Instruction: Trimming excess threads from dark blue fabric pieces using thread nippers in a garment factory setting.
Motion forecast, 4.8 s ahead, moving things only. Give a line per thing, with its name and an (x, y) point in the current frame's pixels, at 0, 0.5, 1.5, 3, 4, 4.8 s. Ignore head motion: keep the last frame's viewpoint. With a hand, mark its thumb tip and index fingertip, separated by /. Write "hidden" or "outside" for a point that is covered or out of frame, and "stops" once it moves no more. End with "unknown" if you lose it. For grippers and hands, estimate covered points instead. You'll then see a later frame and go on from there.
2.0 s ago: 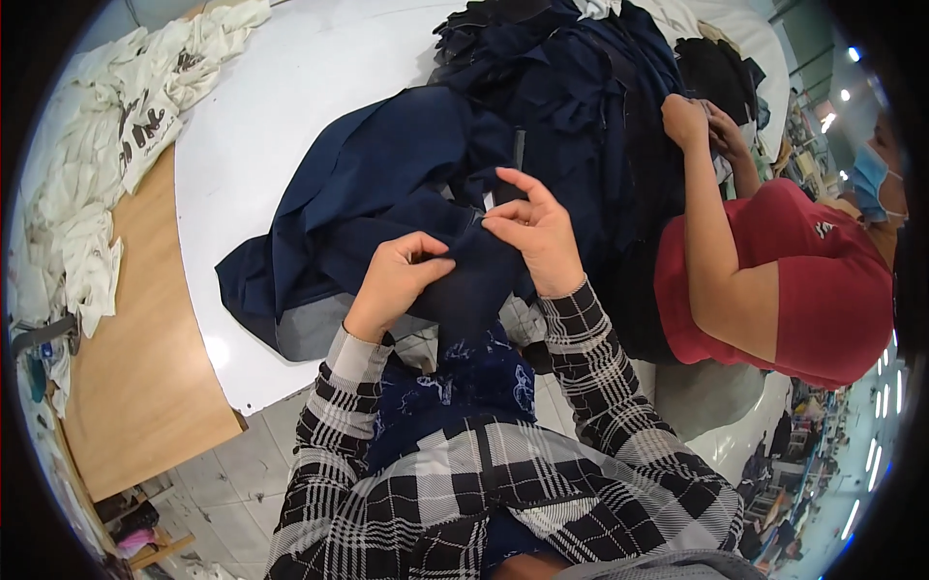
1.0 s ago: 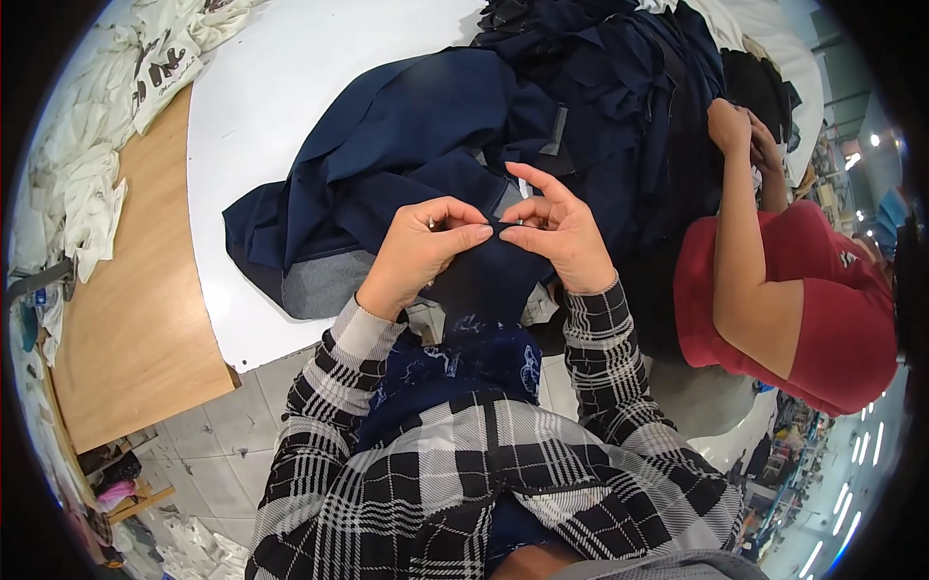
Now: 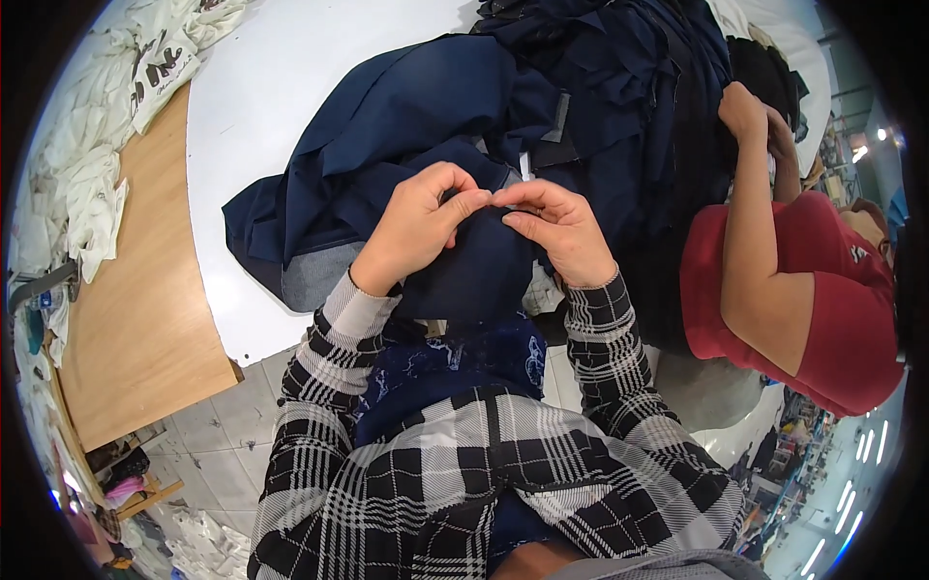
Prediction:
dark blue garment with grey lining: (401, 180) (404, 179) (404, 181) (448, 142) (447, 159) (415, 170)
metal thread nippers with red grip: (441, 241) (448, 224) (472, 239) (406, 240) (468, 223) (481, 241)
left hand: (482, 190)/(474, 199) (490, 226)/(479, 191) (487, 248)/(466, 233) (441, 236)/(432, 229) (476, 238)/(469, 220) (490, 253)/(485, 240)
right hand: (511, 220)/(498, 198) (510, 210)/(496, 183) (502, 236)/(480, 209) (471, 221)/(458, 191) (511, 223)/(497, 190) (509, 246)/(487, 207)

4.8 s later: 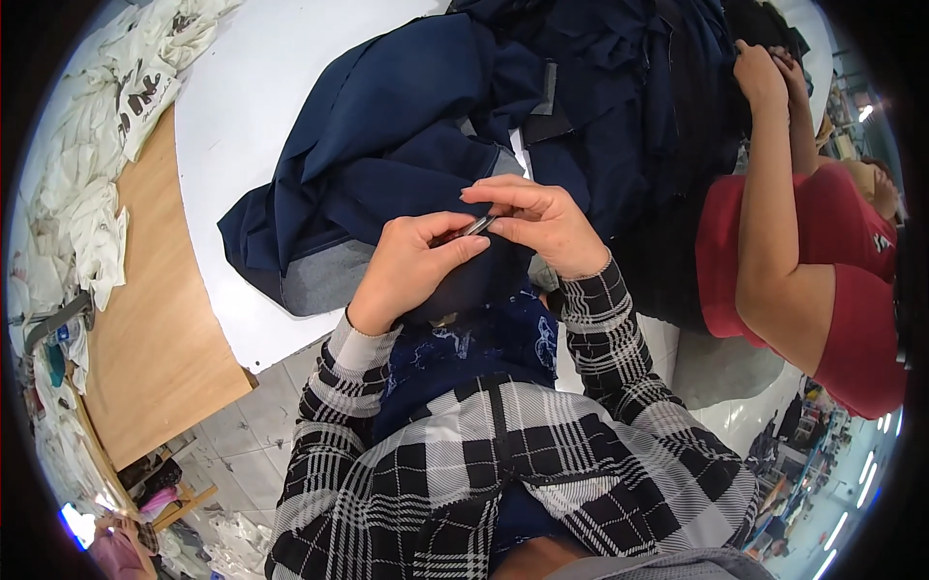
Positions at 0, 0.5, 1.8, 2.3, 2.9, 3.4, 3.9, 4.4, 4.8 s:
metal thread nippers with red grip: (470, 231) (471, 227) (452, 195) (447, 217) (493, 247) stops
left hand: (480, 243)/(475, 228) (483, 235)/(483, 225) (490, 199)/(489, 198) (461, 196)/(470, 188) (513, 218)/(516, 222) (516, 209)/(523, 209) stops
right hand: (498, 233)/(470, 196) (497, 225)/(472, 190) (512, 203)/(524, 141) (523, 192)/(541, 139) (532, 193)/(538, 154) (529, 193)/(540, 155) (534, 192)/(544, 156) stops

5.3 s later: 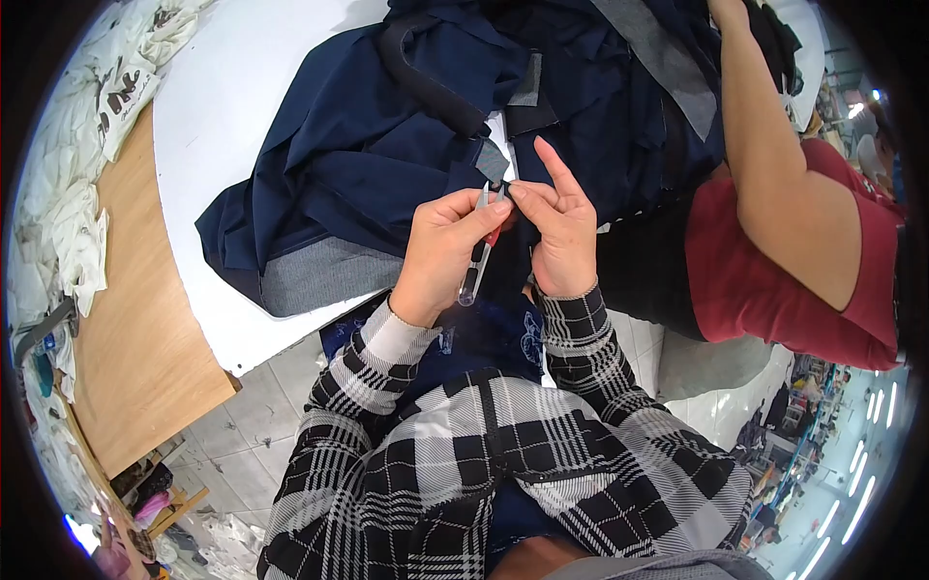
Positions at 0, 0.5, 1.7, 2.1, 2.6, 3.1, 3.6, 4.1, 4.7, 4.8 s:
metal thread nippers with red grip: (482, 244) (485, 243) (447, 201) (449, 224) (444, 208) (449, 223) (446, 225) (456, 191) (461, 195) (462, 206)
left hand: (502, 203)/(511, 199) (503, 196)/(511, 205) (491, 200)/(487, 193) (481, 178)/(494, 187) (489, 187)/(489, 192) (488, 188)/(490, 197) (485, 190)/(490, 201) (493, 189)/(490, 203) (473, 209)/(484, 175) (471, 222)/(480, 194)

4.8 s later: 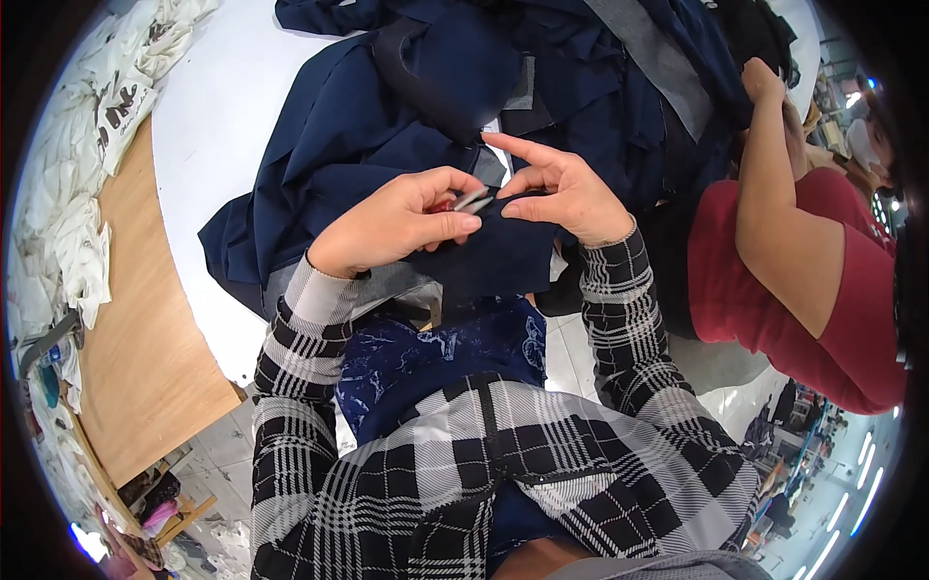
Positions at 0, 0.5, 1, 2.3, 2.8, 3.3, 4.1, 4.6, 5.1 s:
metal thread nippers with red grip: (467, 203) (474, 213) (475, 216) (449, 175) (433, 152) (463, 177) (463, 180) (463, 182) (458, 204)
left hand: (477, 218)/(485, 192) (485, 225)/(479, 213) (486, 225)/(480, 215) (488, 186)/(489, 182) (470, 165)/(455, 145) (499, 181)/(492, 180) (499, 179)/(500, 184) (499, 175)/(499, 182) (488, 164)/(496, 177)
right hand: (511, 214)/(490, 138) (509, 220)/(480, 140) (507, 221)/(473, 138) (516, 179)/(516, 122) (529, 163)/(535, 125) (521, 181)/(522, 136) (521, 178)/(517, 152) (520, 180)/(514, 154) (518, 184)/(509, 163)

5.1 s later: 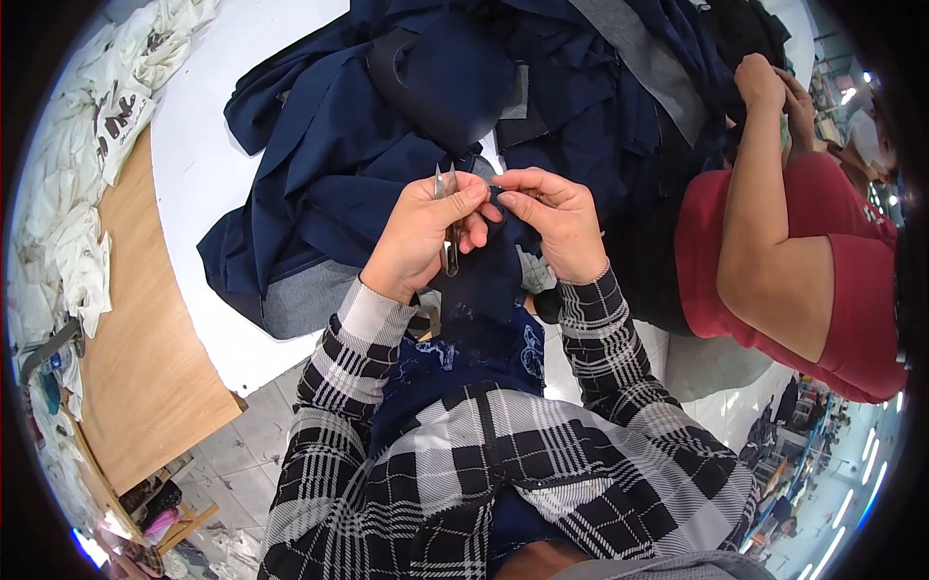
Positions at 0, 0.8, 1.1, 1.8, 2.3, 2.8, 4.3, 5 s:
metal thread nippers with red grip: (449, 220) (412, 215) (431, 190) (441, 218) (441, 228) (446, 235) (437, 227) (441, 218)
left hand: (478, 179)/(486, 192) (438, 174)/(448, 188) (476, 189)/(479, 181) (484, 202)/(483, 203) (482, 206)/(467, 190) (488, 212)/(472, 191) (483, 211)/(469, 176) (482, 221)/(463, 173)
right hand: (508, 198)/(499, 178) (517, 189)/(516, 161) (512, 195)/(507, 163) (509, 203)/(513, 190) (511, 229)/(516, 217) (507, 215)/(497, 212) (503, 224)/(494, 223) (525, 208)/(519, 205)

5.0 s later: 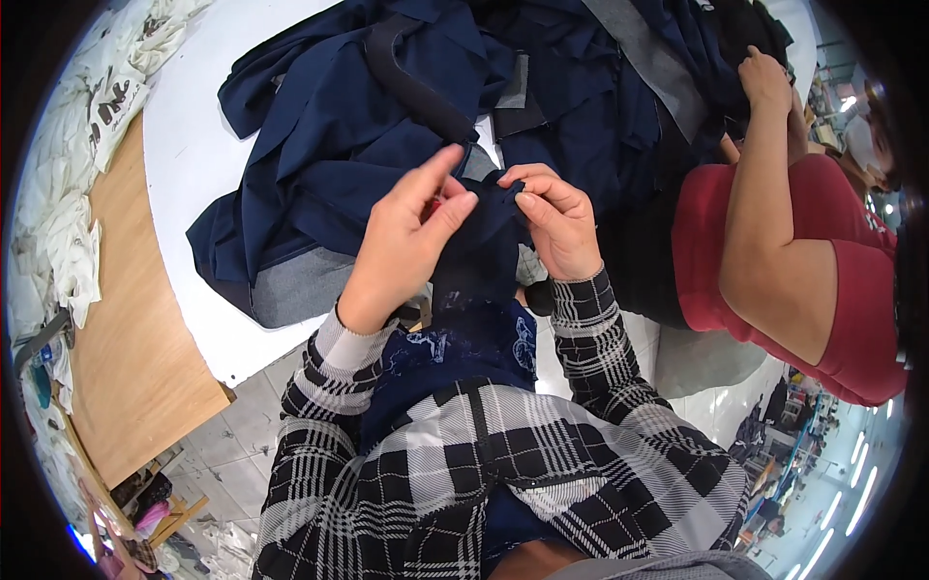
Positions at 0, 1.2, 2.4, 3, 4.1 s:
dark blue garment with grey lining: (366, 170) (357, 175) (363, 163) (365, 164) (388, 155)
metal thread nippers with red grip: (431, 207) (479, 216) (447, 202) (451, 212) (548, 73)
left hand: (474, 211)/(455, 161) (499, 232)/(481, 166) (502, 185)/(487, 182) (494, 182)/(493, 184) (582, 132)/(570, 107)
right hand: (518, 198)/(512, 195) (507, 204)/(500, 196) (520, 192)/(519, 177) (529, 180)/(515, 178) (604, 134)/(599, 124)

